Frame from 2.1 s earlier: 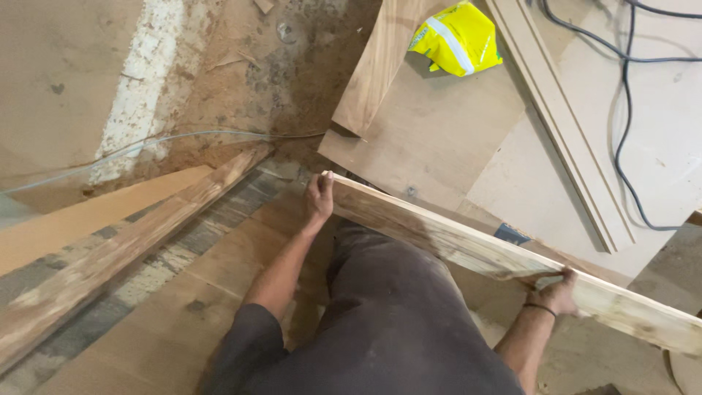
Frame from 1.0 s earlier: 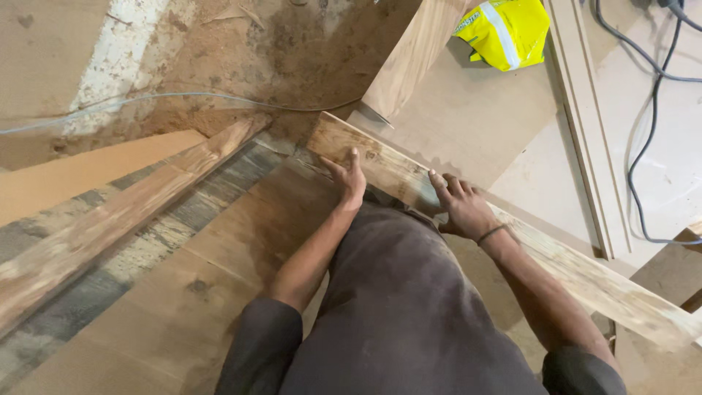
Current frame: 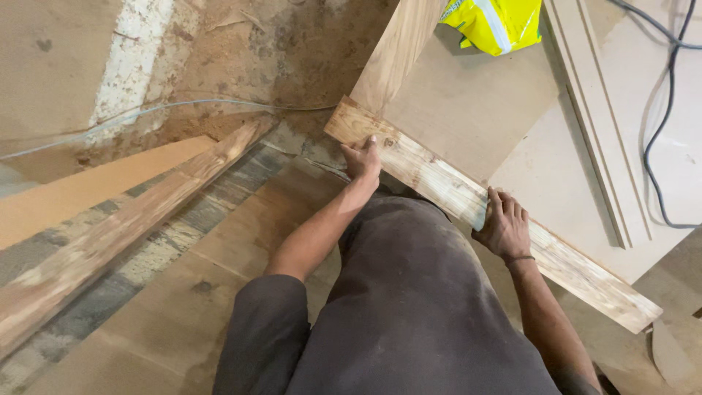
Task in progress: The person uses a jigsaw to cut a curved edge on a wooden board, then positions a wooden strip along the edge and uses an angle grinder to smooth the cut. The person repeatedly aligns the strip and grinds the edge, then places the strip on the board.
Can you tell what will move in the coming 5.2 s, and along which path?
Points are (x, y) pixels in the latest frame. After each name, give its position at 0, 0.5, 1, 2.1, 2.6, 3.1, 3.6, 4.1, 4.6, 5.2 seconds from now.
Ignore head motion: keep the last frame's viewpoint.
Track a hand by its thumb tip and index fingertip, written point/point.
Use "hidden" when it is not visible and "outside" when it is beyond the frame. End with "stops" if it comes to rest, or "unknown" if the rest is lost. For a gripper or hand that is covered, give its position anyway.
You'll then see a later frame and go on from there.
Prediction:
straight wooden plank: (483, 211) (486, 211) (481, 206) (491, 217) (492, 222) (498, 227) (499, 231) (518, 239) (493, 221) (469, 206)
left hand: (375, 135)/(354, 142) (380, 139)/(357, 145) (376, 134)/(350, 136) (344, 107)/(339, 110) (339, 104)/(330, 116) (336, 105)/(327, 118) (341, 106)/(330, 120) (345, 104)/(336, 113) (337, 103)/(333, 117) (347, 145)/(352, 148)
right hand: (476, 231)/(493, 188) (478, 229)/(499, 187) (475, 227)/(493, 185) (472, 232)/(495, 189) (492, 233)/(542, 234) (578, 271)/(568, 278) (573, 272)/(562, 277) (576, 275)/(565, 277) (576, 271)/(564, 261) (467, 200)/(504, 188)

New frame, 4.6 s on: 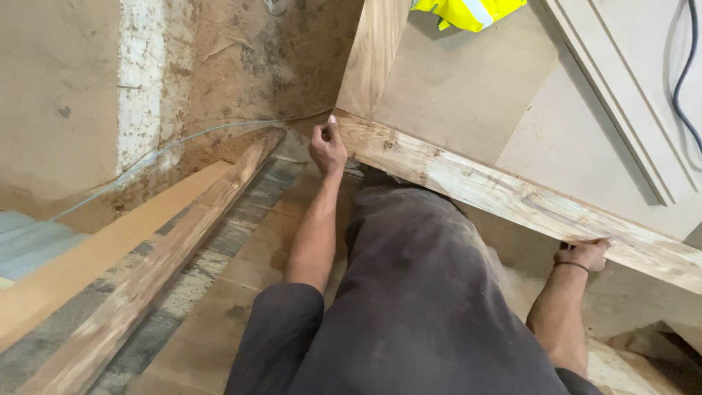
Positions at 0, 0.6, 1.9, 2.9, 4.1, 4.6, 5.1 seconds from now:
straight wooden plank: (516, 197) (484, 186) (454, 173) (554, 146) stops
left hand: (332, 112)/(332, 125) (352, 148)/(358, 150) (379, 152)/(379, 151) (309, 166)/(304, 160) outside outside outside
right hand: (618, 233)/(603, 224) (484, 180)/(521, 161) (445, 199)/(440, 154) (397, 119)/(415, 83) (374, 92)/(414, 103) unknown

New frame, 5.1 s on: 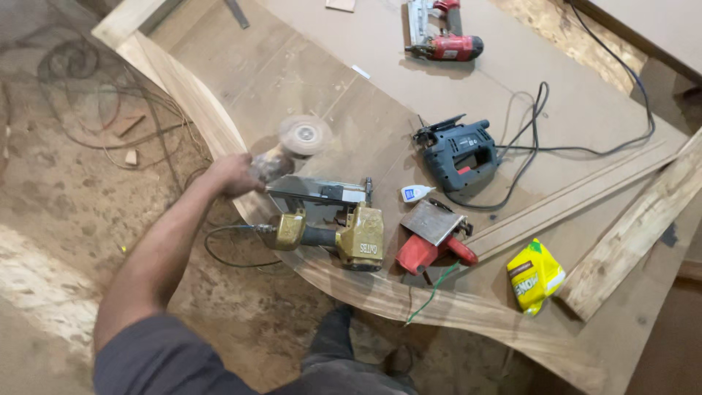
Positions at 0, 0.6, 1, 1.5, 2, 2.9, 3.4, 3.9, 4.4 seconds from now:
corded angle grinder: (274, 159) (410, 393) outside outside outside outside outside outside outside
left hand: (262, 190)/(245, 170) outside outside outside outside outside outside outside outside
right hand: (466, 374)/(483, 372) (414, 394)/(403, 367) outside outside outside outside outside outside outside

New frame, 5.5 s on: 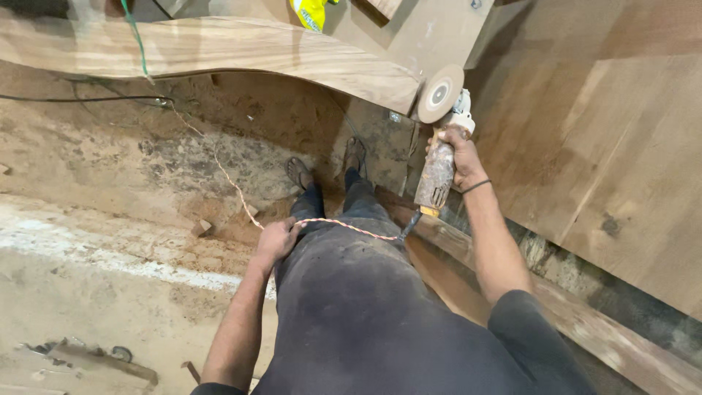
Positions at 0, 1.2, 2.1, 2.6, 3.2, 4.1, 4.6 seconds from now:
corded angle grinder: (443, 151) (437, 147) (449, 167) (435, 157) (435, 146) stops
left hand: (303, 222)/(296, 225) (307, 223)/(298, 227) (305, 220)/(294, 226) (298, 227)/(287, 232) (301, 229)/(291, 236) stops
right hand: (438, 129)/(432, 127) (428, 126)/(426, 123) (447, 146)/(440, 145) (431, 136)/(425, 136) (431, 126)/(427, 124) stops

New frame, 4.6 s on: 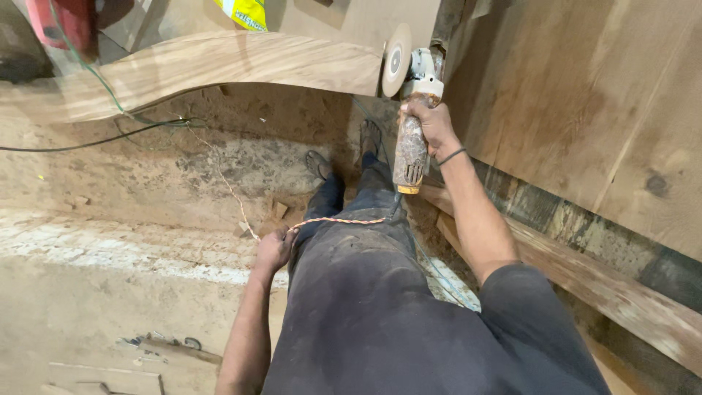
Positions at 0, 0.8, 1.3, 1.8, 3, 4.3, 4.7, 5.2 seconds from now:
corded angle grinder: (415, 125) (410, 127) (413, 132) (418, 142) (416, 139) (417, 136) (416, 131) (415, 147)
right hand: (403, 104)/(404, 102) (400, 106)/(402, 96) (397, 111)/(401, 108) (404, 121)/(406, 114) (402, 120)/(403, 119) (407, 115)/(404, 113) (405, 112)/(408, 106) (402, 128)/(403, 123)

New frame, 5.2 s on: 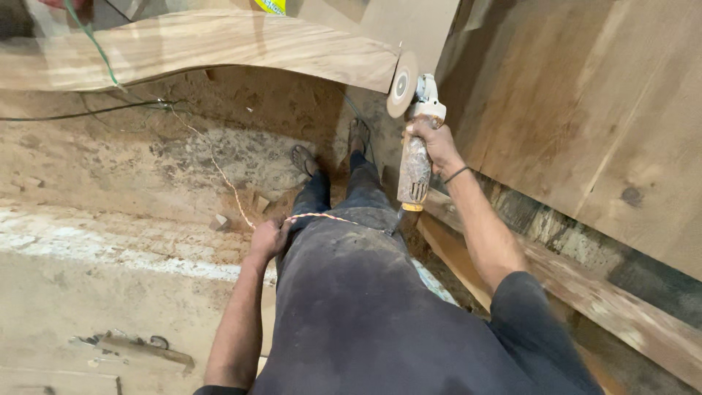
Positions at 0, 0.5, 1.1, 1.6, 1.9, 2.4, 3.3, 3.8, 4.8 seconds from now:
corded angle grinder: (418, 144) (421, 129) (420, 132) (417, 145) (418, 154) (419, 128) (429, 141) (289, 130) outside
left hand: (294, 217)/(287, 223) (291, 220)/(285, 226) (292, 220)/(284, 227) (293, 223)/(286, 229) (296, 223)/(288, 227) (290, 223)/(285, 226) (292, 219)/(285, 221) (283, 225)/(270, 183) outside
right hand: (407, 125)/(407, 120) (412, 107)/(409, 105) (409, 110)/(409, 107) (407, 126)/(407, 121) (407, 132)/(408, 130) (410, 103)/(409, 101) (425, 116)/(423, 113) (307, 100)/(292, 95) outside

